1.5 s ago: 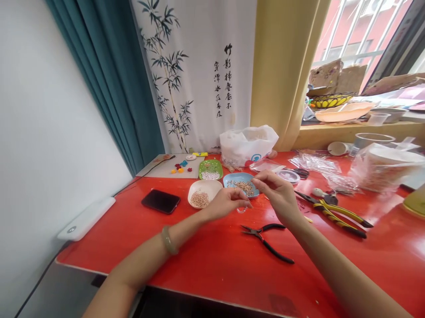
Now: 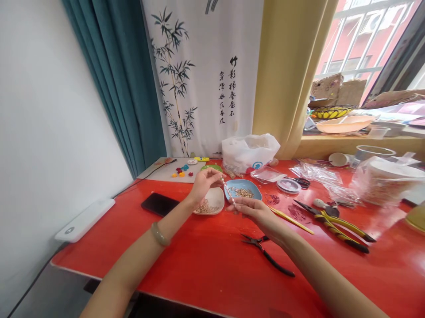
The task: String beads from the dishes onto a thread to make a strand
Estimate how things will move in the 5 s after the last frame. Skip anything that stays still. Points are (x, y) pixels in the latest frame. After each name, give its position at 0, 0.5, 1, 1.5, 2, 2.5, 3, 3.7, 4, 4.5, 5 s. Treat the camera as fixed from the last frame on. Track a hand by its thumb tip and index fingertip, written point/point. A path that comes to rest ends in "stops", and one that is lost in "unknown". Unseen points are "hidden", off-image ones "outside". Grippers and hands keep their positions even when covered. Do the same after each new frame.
right hand: (236, 205)/(229, 204) (240, 207)/(232, 204) (240, 200)/(235, 203) (242, 198)/(236, 203) (242, 201)/(237, 207) (243, 205)/(242, 210) (244, 207)/(244, 210) (246, 200)/(241, 208) (246, 199)/(235, 204) (243, 199)/(236, 205) (242, 201)/(238, 212)

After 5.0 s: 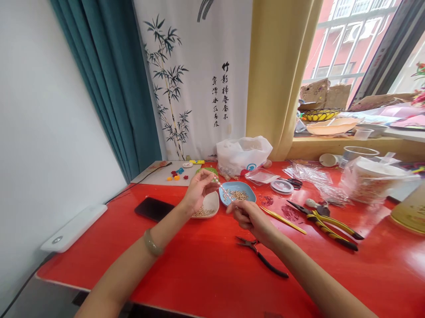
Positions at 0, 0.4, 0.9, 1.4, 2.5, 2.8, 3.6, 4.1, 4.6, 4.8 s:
pearl bead strand: (226, 193) (225, 197) (235, 225) (232, 214) (223, 196) (226, 195) (229, 197) (232, 201) (234, 203) (234, 203)
left hand: (215, 175)/(211, 178) (216, 175)/(213, 179) (241, 206)/(240, 208) (235, 195)/(230, 197) (215, 179)/(212, 181) (214, 180)/(212, 181) (218, 183)/(215, 185) (221, 184)/(218, 188) stops
right hand: (235, 203)/(231, 214) (233, 206)/(222, 215) (238, 198)/(237, 201) (241, 191)/(235, 196) (230, 208)/(227, 215) (236, 205)/(232, 212) (238, 211)/(238, 213) stops

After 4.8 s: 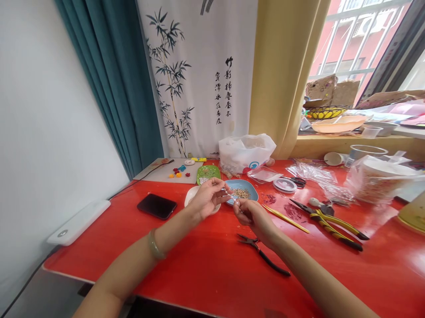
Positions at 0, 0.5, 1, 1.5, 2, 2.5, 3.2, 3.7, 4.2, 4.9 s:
pearl bead strand: (236, 201) (238, 201) (231, 208) (241, 222) (227, 192) (226, 192) (224, 192) (227, 197) (229, 195) (233, 195)
left hand: (225, 183)/(221, 185) (226, 183)/(222, 185) (236, 192)/(234, 195) (244, 203)/(239, 204) (218, 174)/(214, 175) (214, 173)/(211, 173) (215, 174)/(212, 175) (216, 175)/(214, 176) (217, 176)/(214, 177) (220, 179)/(218, 182)
right hand: (241, 209)/(240, 213) (240, 207)/(239, 212) (243, 191)/(236, 188) (247, 189)/(244, 195) (237, 198)/(226, 202) (236, 203)/(227, 202) (234, 204)/(228, 208) (233, 207)/(228, 211) (238, 202)/(232, 209) (240, 210)/(241, 212)

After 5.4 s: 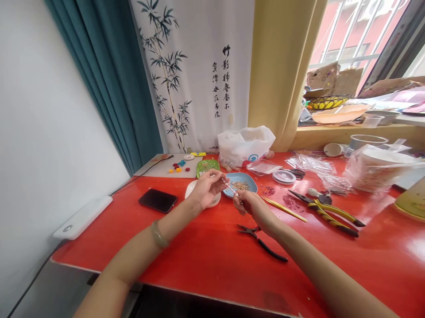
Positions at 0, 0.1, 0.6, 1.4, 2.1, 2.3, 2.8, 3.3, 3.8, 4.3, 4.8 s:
pearl bead strand: (234, 190) (235, 190) (237, 192) (238, 194) (237, 195) (238, 194) (237, 194) (238, 194) (239, 197) (238, 209) (240, 208)
left hand: (222, 174)/(219, 176) (222, 173)/(219, 176) (224, 175)/(221, 178) (226, 177)/(223, 179) (228, 178)/(225, 181) (228, 178)/(225, 181) (230, 179)/(226, 182) (230, 180)/(227, 183) (229, 178)/(226, 179) (243, 195)/(243, 196) (244, 197)/(241, 200)
right hand: (239, 197)/(243, 205) (239, 197)/(241, 203) (239, 198)/(241, 205) (239, 196)/(237, 202) (239, 194)/(237, 202) (240, 197)/(236, 203) (238, 193)/(238, 204) (238, 191)/(238, 205) (241, 180)/(230, 199) (246, 181)/(243, 186) (250, 179)/(246, 182)

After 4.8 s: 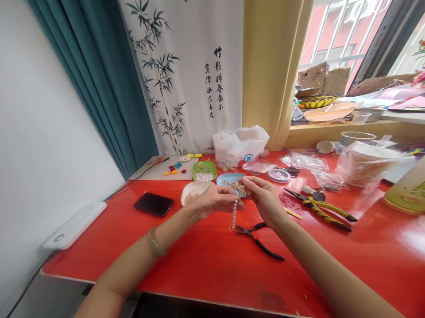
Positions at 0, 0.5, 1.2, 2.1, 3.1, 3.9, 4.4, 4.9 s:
pearl bead strand: (235, 208) (226, 190) (220, 187) (222, 185) (224, 182) (219, 188) (227, 190) (229, 192)
left hand: (239, 198)/(236, 201) (215, 170)/(210, 172) (211, 169)/(208, 171) (208, 167)/(208, 166) (207, 167)/(206, 168) (204, 162)/(199, 158) (223, 180)/(226, 178) (227, 191)/(231, 190)
right hand: (244, 179)/(241, 182) (230, 191)/(222, 198) (232, 197)/(229, 197) (234, 199)/(231, 202) (238, 190)/(234, 195) (227, 195)/(228, 202) (231, 190)/(231, 198) (232, 191)/(232, 194)

